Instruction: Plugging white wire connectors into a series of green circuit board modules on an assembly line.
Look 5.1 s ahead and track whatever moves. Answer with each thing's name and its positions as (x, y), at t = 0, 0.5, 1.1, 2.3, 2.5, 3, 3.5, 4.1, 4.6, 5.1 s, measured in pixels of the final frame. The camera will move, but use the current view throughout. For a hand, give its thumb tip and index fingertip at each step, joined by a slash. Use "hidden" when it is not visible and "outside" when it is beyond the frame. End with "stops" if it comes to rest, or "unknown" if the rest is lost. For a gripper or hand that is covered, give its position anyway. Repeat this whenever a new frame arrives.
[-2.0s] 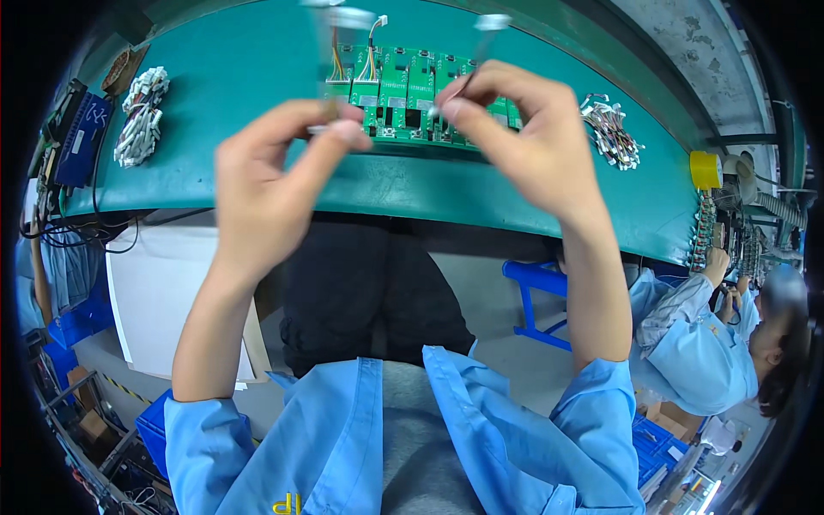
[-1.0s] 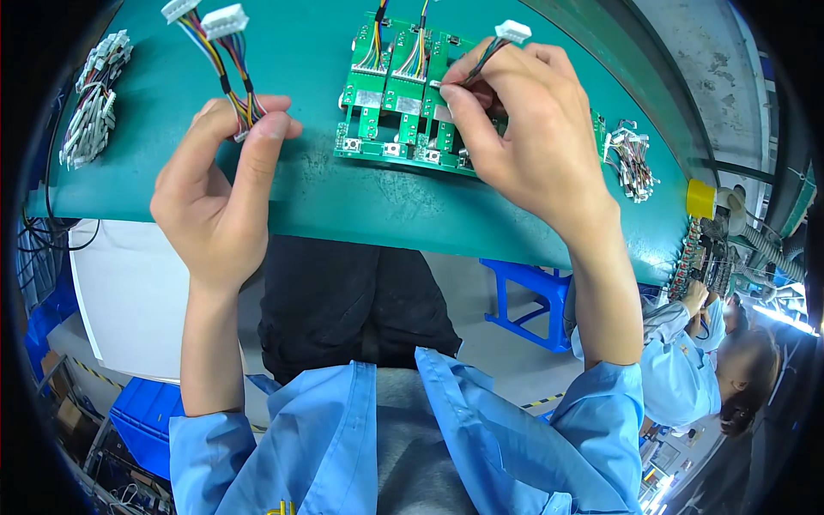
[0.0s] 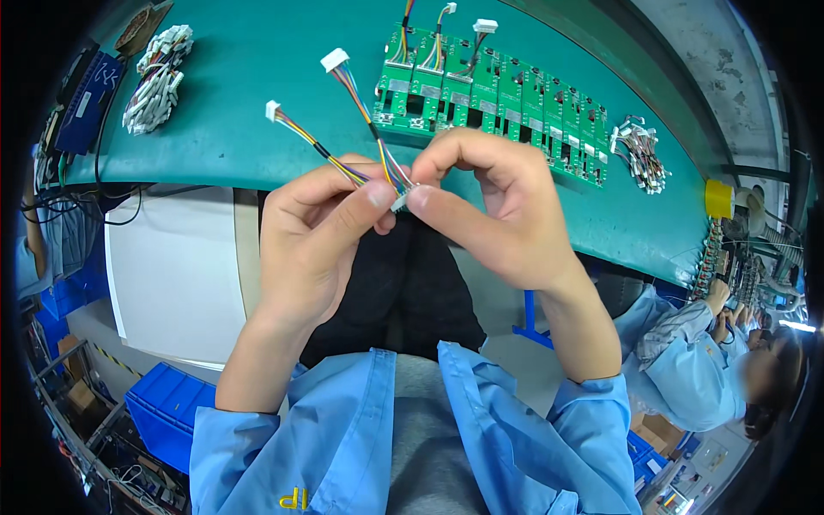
multicolored wire harness with white connectors: (371, 126) (444, 143) (501, 57) (471, 35) stops
multicolored wire harness with white connectors: (319, 149) (343, 177) (279, 106) (361, 127) (409, 135) (548, 61) (531, 61) (535, 67) (529, 103) (524, 71)
left hand: (378, 189)/(392, 189) (408, 207)/(421, 192) (333, 119)/(329, 111) (385, 179)/(409, 174) (407, 206)/(425, 180) (453, 138)/(500, 85) (468, 153)/(485, 66) (461, 152)/(499, 78) (459, 159)/(499, 82) (471, 160)/(495, 72)
right hand: (415, 209)/(410, 193) (460, 173)/(460, 163) (499, 83)/(507, 80) (476, 155)/(474, 144) (447, 214)/(440, 201) (526, 104)/(526, 104) (513, 99)/(517, 99) (515, 103)/(514, 98) (525, 97)/(527, 96) (530, 117)/(531, 113)

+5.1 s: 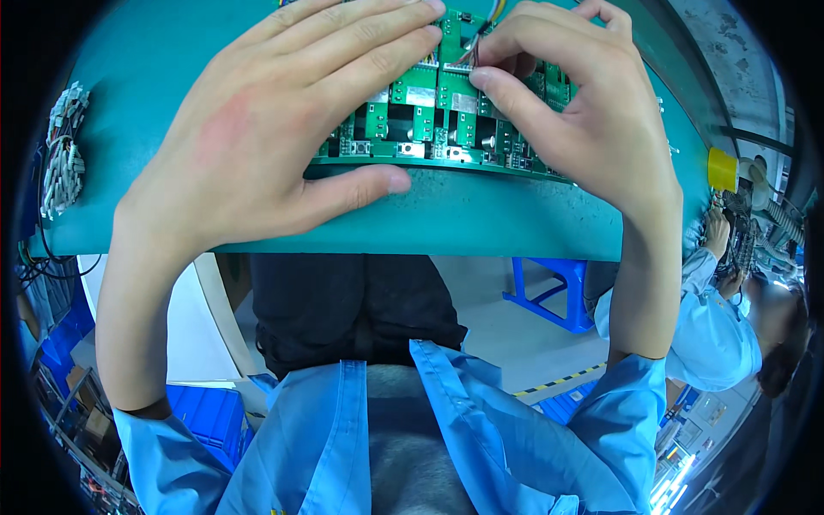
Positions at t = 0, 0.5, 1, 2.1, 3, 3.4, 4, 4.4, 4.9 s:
multicolored wire harness with white connectors: (484, 28) (494, 34) (511, 30) (502, 34) hidden hidden hidden hidden hidden
multicolored wire harness with white connectors: hidden hidden hidden hidden hidden hidden (636, 69) (631, 79) (632, 52)
left hand: (412, 171)/(437, 35) (414, 169)/(446, 47) (423, 162)/(448, 53) (414, 151)/(435, 45) (455, 168)/(511, 51) (444, 159)/(499, 50) (612, 117)/(626, 85) (641, 70)/(621, 42) (651, 49)/(642, 43)
right hand: (498, 94)/(497, 89) (497, 105)/(496, 101) (500, 69)/(500, 67) (484, 72)/(480, 65) (632, 78)/(631, 60) (620, 100)/(619, 94) (640, 86)/(639, 88) (635, 88)/(635, 86) (653, 97)/(648, 87)

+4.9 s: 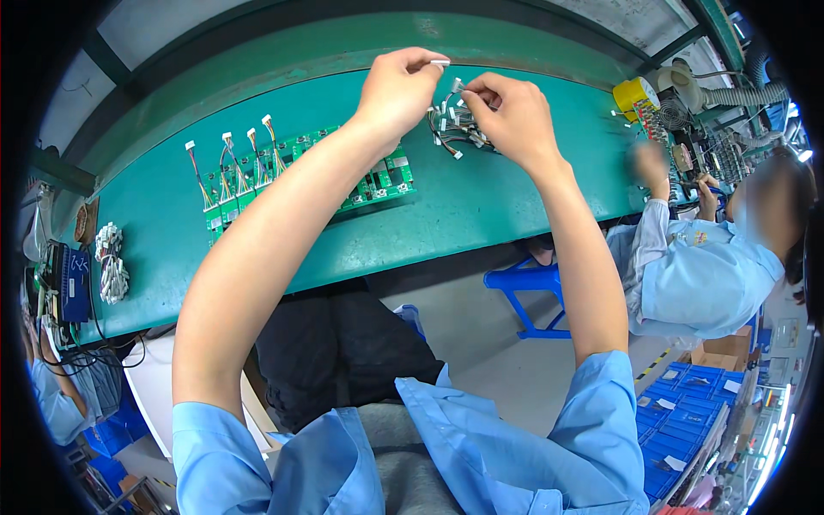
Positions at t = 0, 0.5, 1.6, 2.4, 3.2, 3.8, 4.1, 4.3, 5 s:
multicolored wire harness with white connectors: (434, 82) (391, 106) (284, 119) (332, 137) (314, 145) (319, 146) (318, 147) (315, 146) (307, 150)
multicolored wire harness with white connectors: (461, 93) (488, 139) (474, 178) (365, 122) (334, 143) (465, 138) (479, 190) (460, 166) (417, 114)
left hand: (439, 69)/(444, 67) (389, 86)/(406, 74) (273, 130)/(288, 124) (307, 166)/(307, 167) (301, 155)/(301, 158) (311, 155)/(314, 158) (309, 153)/(313, 156) (313, 155)/(316, 159) (305, 161)/(306, 162)
right hand: (477, 102)/(476, 96) (480, 122)/(462, 111) (456, 191)/(452, 178) (348, 145)/(357, 150) (342, 148)/(341, 151) (439, 156)/(433, 149) (460, 192)/(453, 186) (459, 194)/(452, 191) (398, 150)/(395, 145)

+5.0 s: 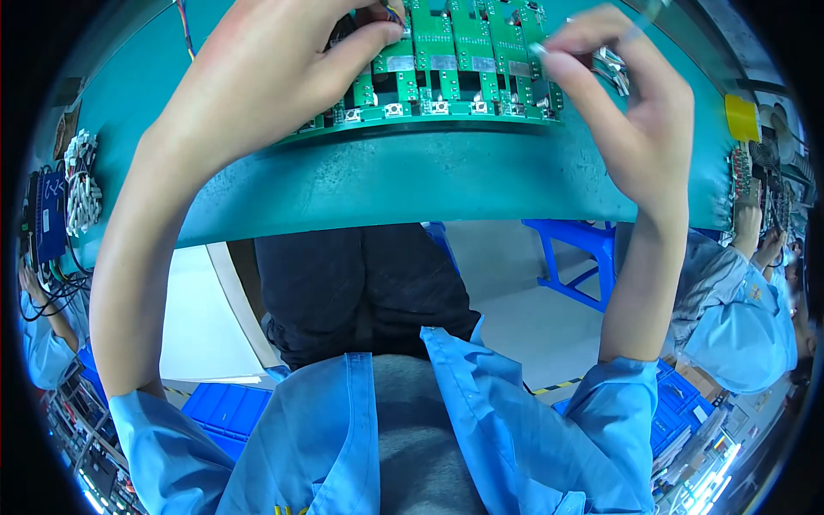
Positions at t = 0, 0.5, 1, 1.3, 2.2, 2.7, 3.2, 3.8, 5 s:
multicolored wire harness with white connectors: (393, 15) (434, 30) (422, 27) (419, 21) (369, 9) (439, 39) (464, 31) (453, 12) hidden
multicolored wire harness with white connectors: (615, 35) (476, 33) (473, 28) (480, 23) (440, 23) (440, 23) (440, 23) hidden hidden
left hand: (384, 32)/(384, 34) (403, 52)/(403, 54) (396, 51)/(401, 53) (403, 52)/(411, 50) (370, 64)/(371, 46) (392, 85)/(408, 65) (393, 81)/(412, 66) (386, 132)/(417, 90) (484, 45)/(485, 41)
right hand: (554, 64)/(551, 55) (484, 58)/(495, 62) (472, 60)/(477, 57) (468, 61)/(473, 58) (493, 45)/(497, 46) (471, 82)/(472, 76) (472, 84)/(472, 72) (490, 59)/(488, 28) (630, 110)/(625, 101)

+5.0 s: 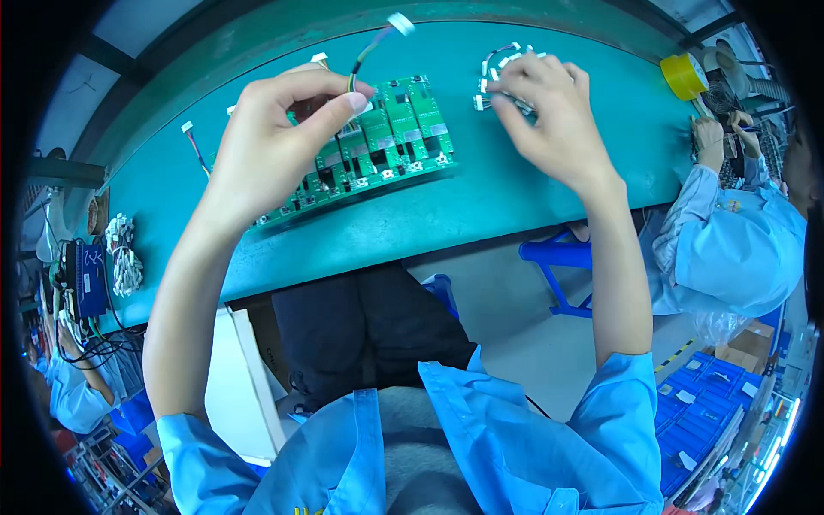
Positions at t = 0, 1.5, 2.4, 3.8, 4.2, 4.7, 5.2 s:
multicolored wire harness with white connectors: (360, 62) (291, 150) (349, 98) (361, 110) (364, 117) (367, 119) (341, 113)
multicolored wire harness with white connectors: hidden (481, 128) (499, 132) (398, 106) (404, 115) (426, 125) (398, 106)
left hand: (359, 114)/(365, 111) (332, 155)/(341, 134) (357, 123)/(357, 123) (360, 135)/(368, 123) (375, 143)/(383, 131) (375, 145)/(383, 133) (356, 135)/(365, 123)
right hand: (503, 103)/(497, 98) (485, 148)/(488, 142) (492, 162)/(486, 162) (406, 115)/(417, 121) (422, 120)/(434, 132) (421, 128)/(427, 136) (409, 124)/(414, 132)

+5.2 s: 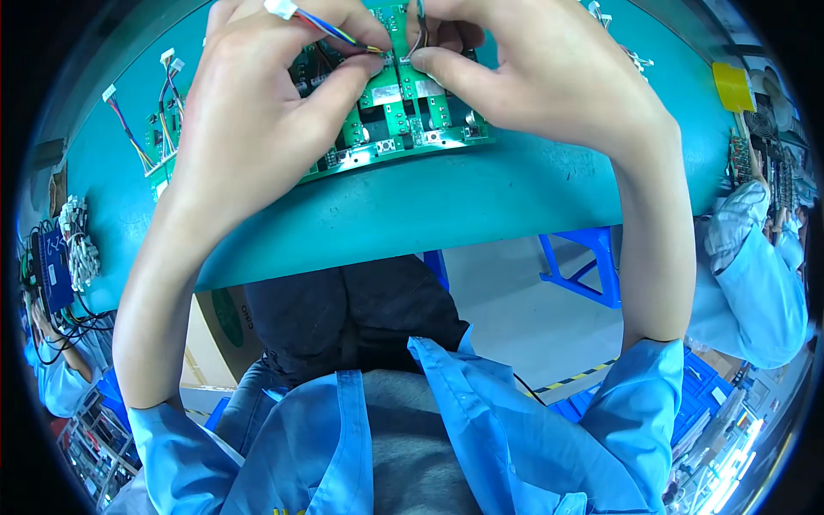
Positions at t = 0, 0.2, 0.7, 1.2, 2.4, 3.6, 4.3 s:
multicolored wire harness with white connectors: (335, 32) (322, 14) (347, 14) (338, 14) (334, 21) (346, 30) (332, 5)
multicolored wire harness with white connectors: hidden hidden hidden hidden hidden (588, 42) (619, 37)
left hand: (355, 63)/(371, 48) (353, 61)/(362, 41) (284, 69)/(288, 62) (320, 67)/(320, 67) (348, 73)/(347, 62) (346, 57)/(342, 44) (416, 158)/(435, 48)
right hand: (436, 55)/(443, 67) (411, 47)/(424, 57) (396, 51)/(404, 57) (401, 56)/(394, 55) (427, 51)/(420, 42) (598, 46)/(594, 31) (634, 61)/(624, 56)

